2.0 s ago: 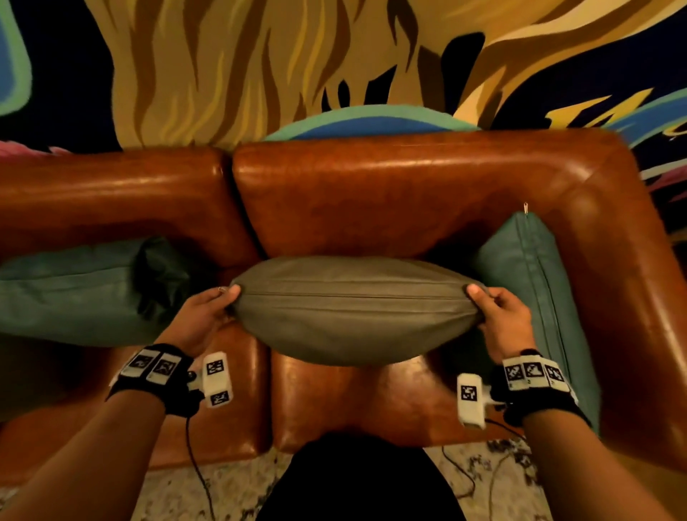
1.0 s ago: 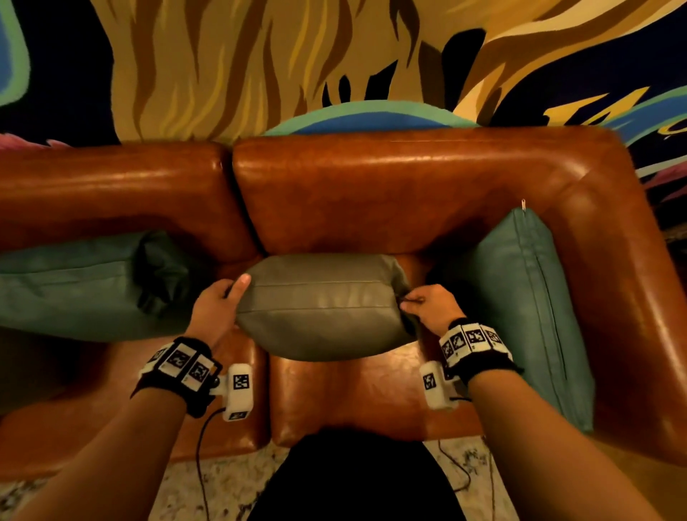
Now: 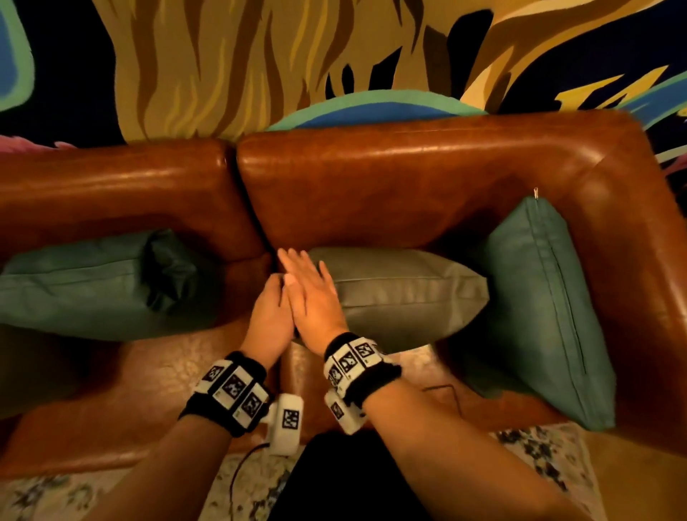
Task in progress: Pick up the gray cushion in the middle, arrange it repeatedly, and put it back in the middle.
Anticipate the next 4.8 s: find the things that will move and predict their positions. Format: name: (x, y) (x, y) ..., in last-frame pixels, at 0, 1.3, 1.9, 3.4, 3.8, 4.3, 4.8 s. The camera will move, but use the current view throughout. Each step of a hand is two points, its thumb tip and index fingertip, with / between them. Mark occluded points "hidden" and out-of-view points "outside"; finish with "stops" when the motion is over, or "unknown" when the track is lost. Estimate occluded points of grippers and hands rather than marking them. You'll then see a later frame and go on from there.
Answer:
gray leather cushion: (386, 297) (345, 288) (335, 288) (341, 298) (350, 302) (351, 291) (355, 289)
left hand: (289, 280)/(295, 281) (249, 225)/(249, 253) (344, 297)/(353, 296) (344, 280)/(344, 283) (284, 295)/(260, 292) (257, 269)/(254, 271) (265, 261)/(268, 277)
right hand: (292, 274)/(287, 251) (459, 272)/(467, 295) (434, 302)/(427, 306) (421, 299)/(421, 297) (428, 303)/(428, 301) (453, 287)/(453, 287) (459, 279)/(456, 283)

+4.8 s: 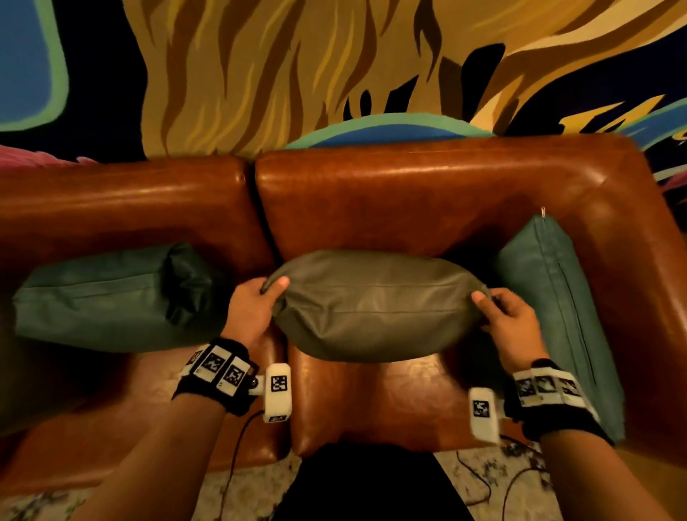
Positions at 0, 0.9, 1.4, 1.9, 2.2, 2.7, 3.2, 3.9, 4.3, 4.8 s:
gray leather cushion: (376, 305) (389, 322) (373, 304) (408, 301) (394, 311) (393, 325) (376, 294) (382, 281) (406, 267) (409, 269)
left hand: (288, 278)/(289, 293) (297, 308)/(296, 322) (277, 269)/(276, 282) (251, 354)/(256, 359) (335, 354)/(334, 341) (350, 320)/(356, 312) (336, 306)/(328, 280) (291, 277)/(298, 276) (312, 251)/(318, 257) (331, 258)/(326, 258)
right hand: (476, 297)/(473, 300) (362, 303)/(366, 280) (474, 273)/(482, 304) (356, 292)/(386, 295) (342, 420)/(347, 406) (433, 363)/(436, 347) (421, 303)/(456, 298) (471, 265)/(474, 262) (511, 241)/(525, 250) (360, 270)/(356, 245)

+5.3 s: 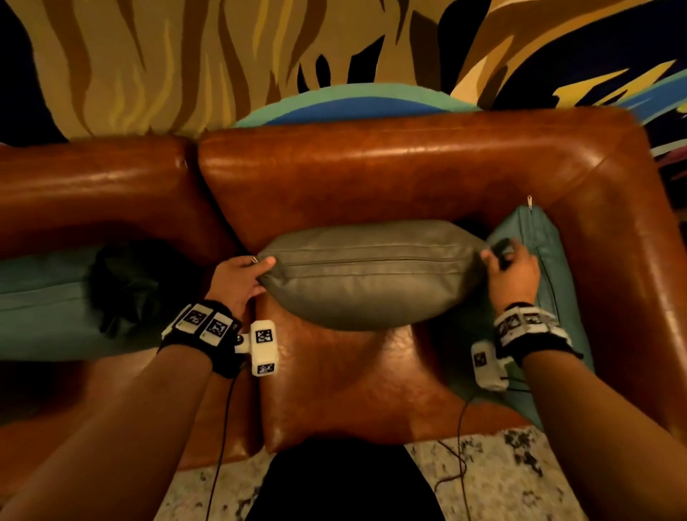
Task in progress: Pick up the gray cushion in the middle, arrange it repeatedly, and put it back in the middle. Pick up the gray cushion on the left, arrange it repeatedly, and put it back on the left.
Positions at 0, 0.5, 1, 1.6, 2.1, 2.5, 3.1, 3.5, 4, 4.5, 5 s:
gray leather cushion: (374, 273) (374, 275) (373, 275) (341, 262) (341, 262) hidden hidden hidden hidden hidden hidden
left hand: (274, 260)/(273, 262) (259, 264)/(254, 266) (248, 260)/(253, 264) (164, 281)/(171, 279) outside outside outside outside outside outside outside
right hand: (480, 256)/(504, 245) (486, 247)/(489, 252) (486, 249)/(491, 252) (402, 227)/(413, 214) outside outside outside outside outside outside outside

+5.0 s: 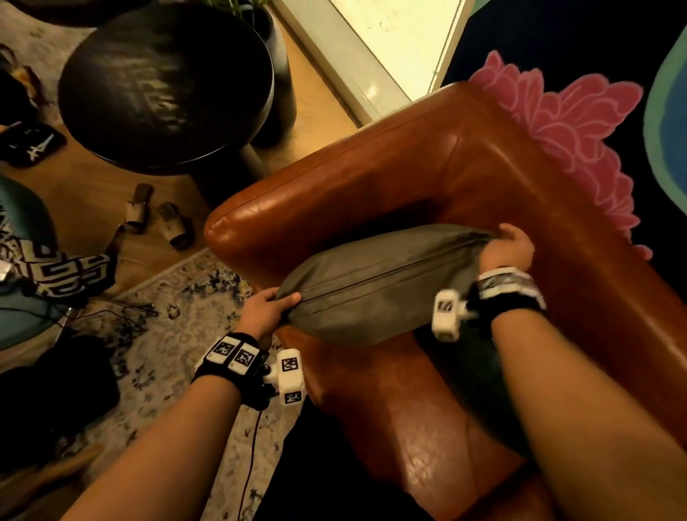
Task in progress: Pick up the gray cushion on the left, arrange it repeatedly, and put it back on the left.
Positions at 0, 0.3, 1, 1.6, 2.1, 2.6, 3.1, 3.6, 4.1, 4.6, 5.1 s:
gray leather cushion: (381, 283) (393, 275) (389, 274) (382, 277) (369, 287) (385, 288) (389, 285) (397, 272) (391, 268) (361, 268) (372, 293)
left hand: (299, 296)/(297, 293) (308, 304)/(313, 303) (292, 285)/(296, 286) (301, 265)/(314, 292) (304, 283)/(307, 296) (277, 271)/(292, 304) (315, 292)/(296, 312) (309, 290)/(311, 285) (327, 295)/(318, 300) (289, 279)/(266, 303) (285, 315)/(285, 322)
right hand: (494, 246)/(495, 226) (314, 309)/(312, 279) (487, 233)/(489, 238) (394, 258)/(399, 258) (444, 261)/(449, 244) (486, 252)/(487, 251) (375, 286)/(372, 258) (501, 218)/(501, 225) (444, 230)/(465, 201) (447, 201)/(440, 208) (478, 245)/(481, 243)

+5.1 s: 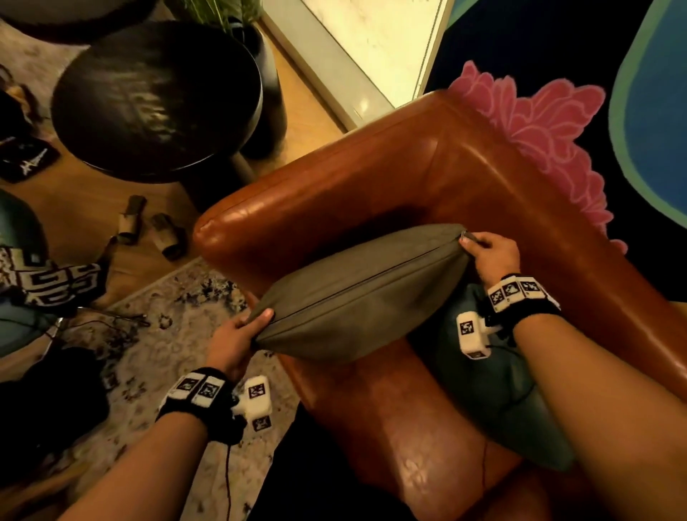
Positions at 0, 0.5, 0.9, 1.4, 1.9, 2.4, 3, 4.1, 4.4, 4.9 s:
gray leather cushion: (360, 292) (354, 280) (368, 271) (364, 271) (393, 271) (362, 280) (386, 274) (374, 291) (382, 274) (380, 271)
left hand: (272, 313)/(272, 320) (349, 233)/(352, 242) (302, 281)/(300, 292) (276, 275)/(283, 297) (292, 280)/(297, 302) (286, 290)/(287, 309) (261, 349)/(263, 350) (347, 262)/(355, 261) (354, 239)/(363, 243) (302, 326)/(307, 320)
right hand: (460, 242)/(463, 240) (352, 262)/(363, 225) (445, 231)/(445, 233) (447, 233)/(447, 237) (305, 292)/(302, 266) (420, 238)/(435, 209) (318, 289)/(329, 279) (380, 325)/(391, 309) (391, 311)/(389, 301) (296, 328)/(294, 303)

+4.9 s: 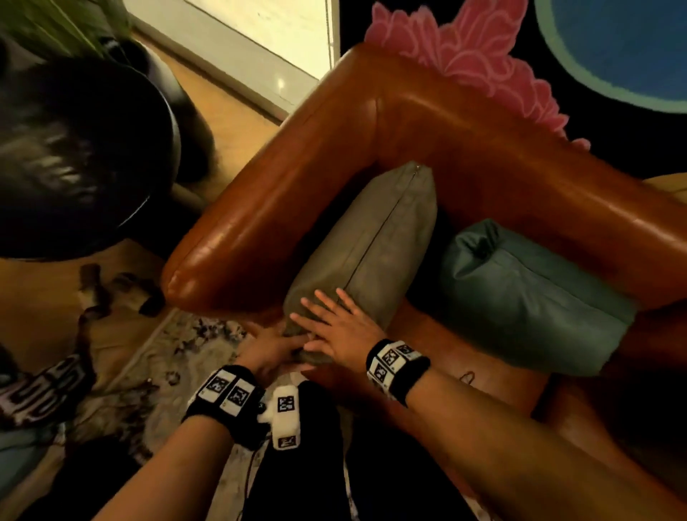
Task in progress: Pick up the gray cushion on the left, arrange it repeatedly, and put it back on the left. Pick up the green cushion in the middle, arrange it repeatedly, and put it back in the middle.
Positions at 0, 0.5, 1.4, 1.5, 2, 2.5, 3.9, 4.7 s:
green leather cushion: (531, 299) (531, 299) (527, 302) (525, 307) (512, 332) (518, 344) (566, 376) (545, 376)
left hand: (313, 341)/(314, 332) (304, 342)/(306, 337) (409, 284)/(413, 280) (453, 298)/(452, 289) (495, 323)/(463, 305) (497, 316)/(453, 293) (478, 296)/(472, 293) (473, 316)/(472, 317)
right hand: (308, 347)/(295, 321) (407, 195)/(427, 171) (608, 300)/(620, 309) (603, 314)/(620, 326) (559, 367)/(569, 364) (585, 377)/(592, 382) outside (594, 392)/(620, 379)

